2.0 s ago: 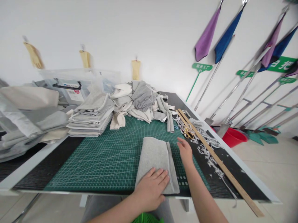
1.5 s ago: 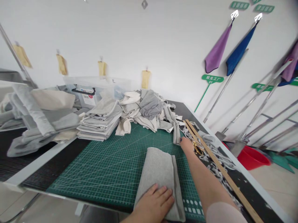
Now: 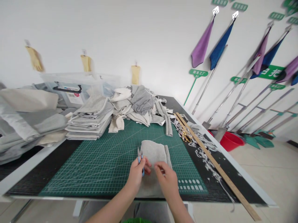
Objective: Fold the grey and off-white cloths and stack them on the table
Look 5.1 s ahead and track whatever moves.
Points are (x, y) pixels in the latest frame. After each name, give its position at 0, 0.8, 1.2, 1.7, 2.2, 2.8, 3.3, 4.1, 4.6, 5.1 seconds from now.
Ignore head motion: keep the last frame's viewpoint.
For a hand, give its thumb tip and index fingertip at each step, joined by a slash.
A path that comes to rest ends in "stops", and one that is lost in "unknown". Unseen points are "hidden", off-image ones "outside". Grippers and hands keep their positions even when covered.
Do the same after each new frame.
folded grey cloth: (155, 160) (156, 166) (157, 168) (156, 168) (155, 170) stops
blue thread snips: (140, 161) (143, 160) (143, 159) (146, 156) (152, 142) (156, 142) stops
left hand: (146, 157)/(148, 161) (147, 161)/(149, 162) (146, 160)/(149, 161) (145, 149)/(151, 153) (153, 143)/(154, 142) (156, 144)/(153, 143) stops

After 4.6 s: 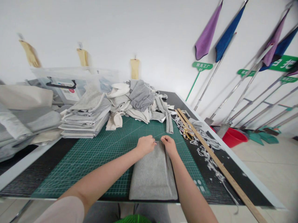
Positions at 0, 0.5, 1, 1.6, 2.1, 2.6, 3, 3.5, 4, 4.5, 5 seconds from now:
blue thread snips: (156, 142) (156, 140) (146, 139) (145, 139) (144, 139) (149, 139) (154, 139) (150, 138) (160, 139) (171, 141) (180, 142)
left hand: (156, 143)/(153, 144) (156, 143)/(153, 142) (147, 140)/(146, 139) (147, 140)/(146, 139) (146, 141)/(146, 140) (150, 141)/(149, 139) (155, 141)/(153, 142) (152, 139)/(152, 138) (156, 147)/(160, 136) (142, 153)/(145, 148) (155, 204)/(160, 184)
right hand: (162, 138)/(162, 140) (163, 137)/(162, 139) (177, 131)/(175, 132) (168, 132)/(166, 129) (160, 140)/(159, 140) (160, 139)/(160, 141) (162, 136)/(162, 138) (183, 134)/(184, 130) (159, 143)/(156, 144) unknown

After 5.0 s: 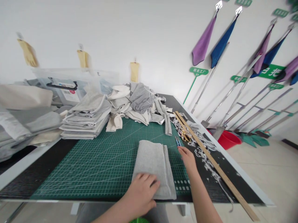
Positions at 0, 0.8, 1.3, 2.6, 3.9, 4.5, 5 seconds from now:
folded grey cloth: (153, 166) (134, 168) (133, 168) (120, 172) (121, 182) stops
left hand: (156, 202)/(160, 183) (103, 182)/(99, 180) (139, 210)/(146, 185) (100, 187)/(106, 181) (103, 189)/(112, 179) stops
right hand: (179, 149)/(178, 148) (165, 181)/(167, 167) (166, 183)/(172, 169) (144, 193)/(141, 165) (151, 178)/(142, 175) (148, 183)/(141, 180) (146, 181)/(144, 177)

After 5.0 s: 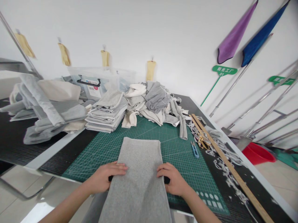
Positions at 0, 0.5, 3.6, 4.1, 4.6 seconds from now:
folded grey cloth: (139, 178) (141, 157) (110, 54) (108, 78) (106, 99)
left hand: (118, 182)/(127, 174) (121, 162)/(120, 167) (108, 54)/(109, 51) unknown
right hand: (160, 185)/(158, 179) (159, 162)/(161, 169) (165, 164)/(163, 168) stops

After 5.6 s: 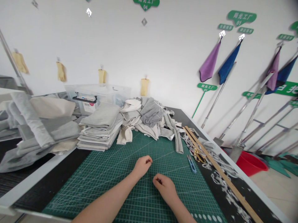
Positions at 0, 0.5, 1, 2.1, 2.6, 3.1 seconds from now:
grey and off-white cloth: (167, 133) (167, 133) (167, 133) (166, 132) (165, 137) (165, 140)
right hand: (156, 179)/(155, 184) (155, 150)/(153, 152) (154, 145)/(154, 140) (163, 140)/(165, 137) (162, 144)/(161, 146) (159, 153)/(157, 152)

